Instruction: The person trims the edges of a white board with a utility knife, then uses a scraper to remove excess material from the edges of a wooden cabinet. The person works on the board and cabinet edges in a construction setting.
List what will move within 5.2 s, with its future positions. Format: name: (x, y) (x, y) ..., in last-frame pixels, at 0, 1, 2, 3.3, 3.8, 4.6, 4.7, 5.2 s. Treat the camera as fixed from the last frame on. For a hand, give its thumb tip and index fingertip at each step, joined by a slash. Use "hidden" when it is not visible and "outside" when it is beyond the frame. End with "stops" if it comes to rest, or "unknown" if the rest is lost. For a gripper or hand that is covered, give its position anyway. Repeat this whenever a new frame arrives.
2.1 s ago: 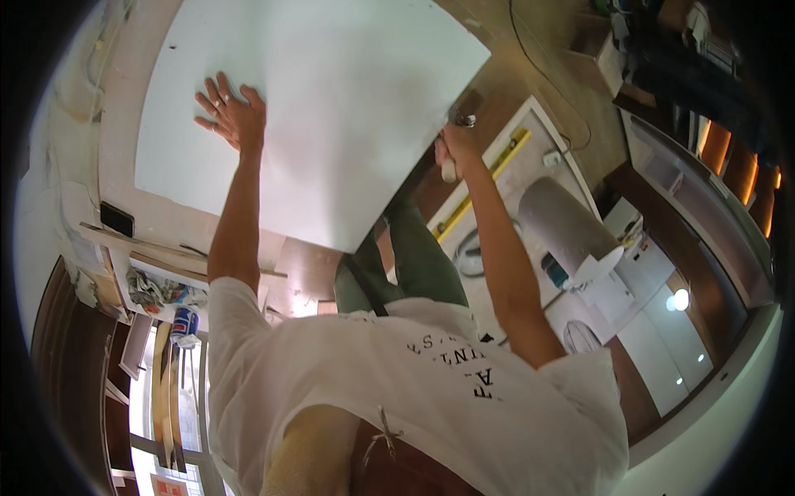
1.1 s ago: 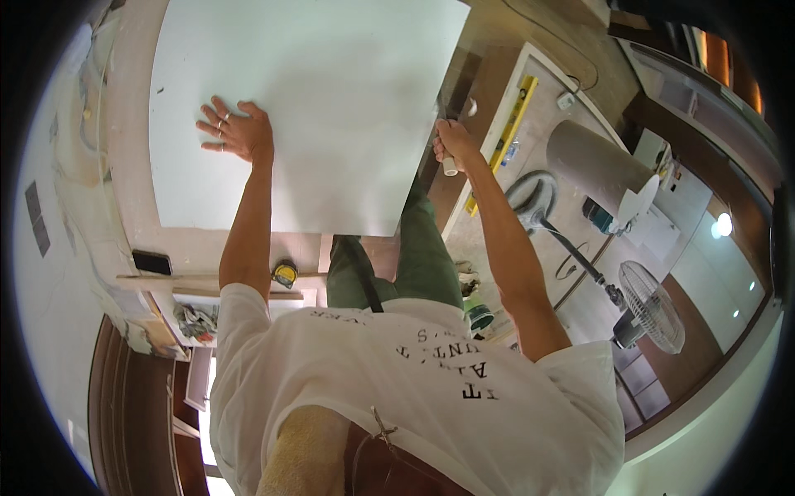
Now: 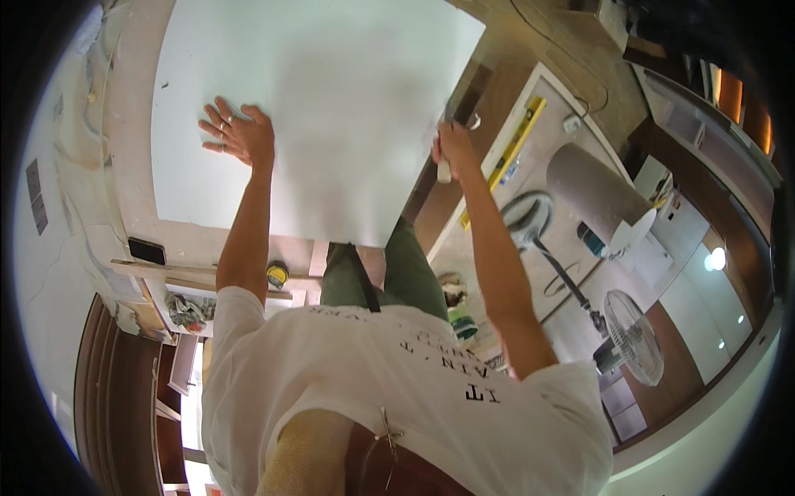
long metal trimming blade with wooden handle: (447, 128) (436, 156) (423, 177) (407, 206) (397, 224) (394, 226) (395, 240) (388, 235)
right hand: (438, 125)/(436, 132) (420, 161)/(419, 170) (415, 180)/(412, 188) (392, 207)/(392, 213) (396, 221)/(394, 228) (388, 233)/(386, 235) (389, 238)/(387, 240) (378, 248)/(382, 247)

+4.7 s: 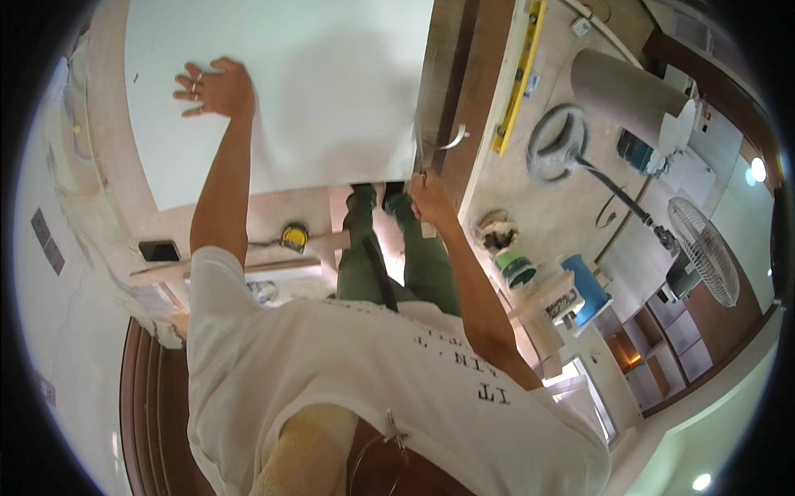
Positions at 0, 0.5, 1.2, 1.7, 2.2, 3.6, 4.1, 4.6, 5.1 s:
long metal trimming blade with wooden handle: (421, 171) (413, 170) (414, 184) (408, 188) (412, 198) (419, 135) (435, 84) (435, 62) (421, 76)
left hand: (218, 62)/(189, 67) (220, 62)/(191, 66) (217, 61)/(188, 66) (220, 61)/(190, 66) (219, 62)/(188, 66) (196, 74)/(173, 80) (204, 73)/(182, 76) (210, 73)/(187, 75) unknown
right hand: (413, 169)/(413, 174) (405, 186)/(409, 186) (402, 188)/(406, 188) (399, 192)/(402, 189) (404, 201)/(404, 205) (412, 142)/(414, 139) (427, 94)/(432, 81) (422, 72)/(430, 54) (416, 90)/(423, 71)

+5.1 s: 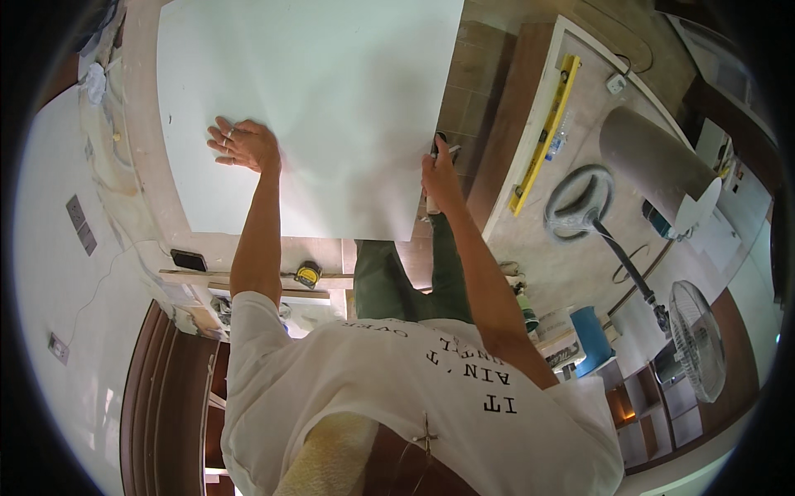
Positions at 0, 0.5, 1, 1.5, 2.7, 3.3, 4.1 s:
large white board: (301, 102) (301, 102) (301, 102) (290, 91) (317, 88) (314, 84) (305, 96)
long metal trimming blade with wooden handle: (435, 149) (431, 169) (456, 145) (448, 135) outside outside (488, 20)
right hand: (427, 164)/(438, 141) (422, 187)/(438, 166) (441, 152)/(459, 144) (434, 133)/(449, 135) outside outside (477, 18)/(475, 19)

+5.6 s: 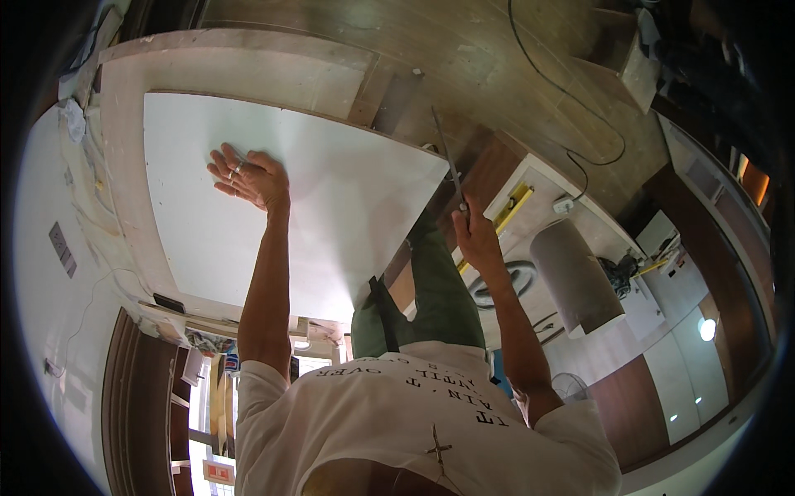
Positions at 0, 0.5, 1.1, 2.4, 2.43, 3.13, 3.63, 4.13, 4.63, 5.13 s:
long metal trimming blade with wooden handle: (460, 196) (459, 198) (456, 197) (442, 197) (442, 196) (441, 198) (436, 181) (442, 202) (435, 191) (437, 207)
left hand: (252, 152)/(223, 148) (252, 152)/(223, 146) (250, 150)/(223, 145) (253, 155)/(224, 150) (253, 154)/(224, 149) (255, 146)/(225, 139) (257, 144)/(227, 137) (258, 181)/(235, 166) (249, 230)/(227, 218) (251, 231)/(229, 218)
right hand: (456, 211)/(465, 194) (456, 207)/(462, 193) (447, 204)/(446, 204) (430, 202)/(431, 205) (429, 202)/(430, 204) (428, 201)/(430, 203) (421, 181)/(423, 195) (430, 204)/(431, 206) (426, 191)/(429, 202) (426, 209)/(429, 214)

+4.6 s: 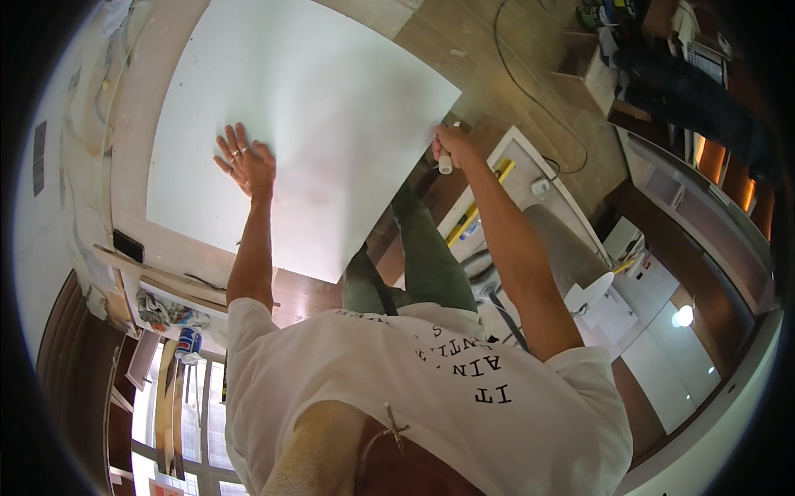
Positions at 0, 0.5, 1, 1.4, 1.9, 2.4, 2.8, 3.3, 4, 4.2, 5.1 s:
long metal trimming blade with wooden handle: (443, 129) (444, 144) (433, 166) (421, 173) (421, 181) (412, 198) (401, 200) (400, 212) (393, 224) (385, 226) (375, 240)
right hand: (435, 129)/(437, 138) (433, 146)/(436, 151) (424, 165)/(427, 172) (416, 168)/(418, 176) (410, 185)/(412, 190) (402, 195)/(404, 199) (394, 200)/(395, 204) (389, 214)/(389, 219) (377, 226)/(380, 229) (373, 235)/(373, 241) (364, 241)/(365, 243)

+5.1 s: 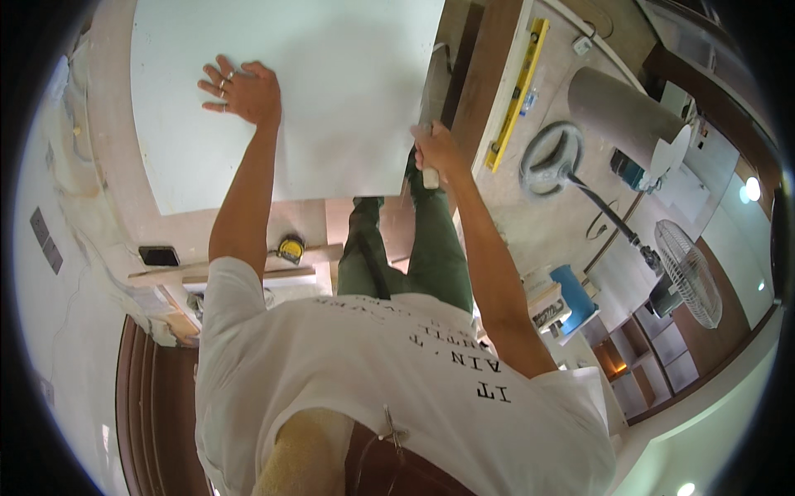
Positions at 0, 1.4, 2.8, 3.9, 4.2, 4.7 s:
long metal trimming blade with wooden handle: (427, 128) (420, 155) (413, 163) (405, 184) (410, 196) (406, 196)
right hand: (414, 132)/(417, 136) (410, 158)/(414, 157) (404, 178)/(409, 177) (395, 198)/(397, 197) (403, 203)/(407, 199) (396, 205)/(398, 194)

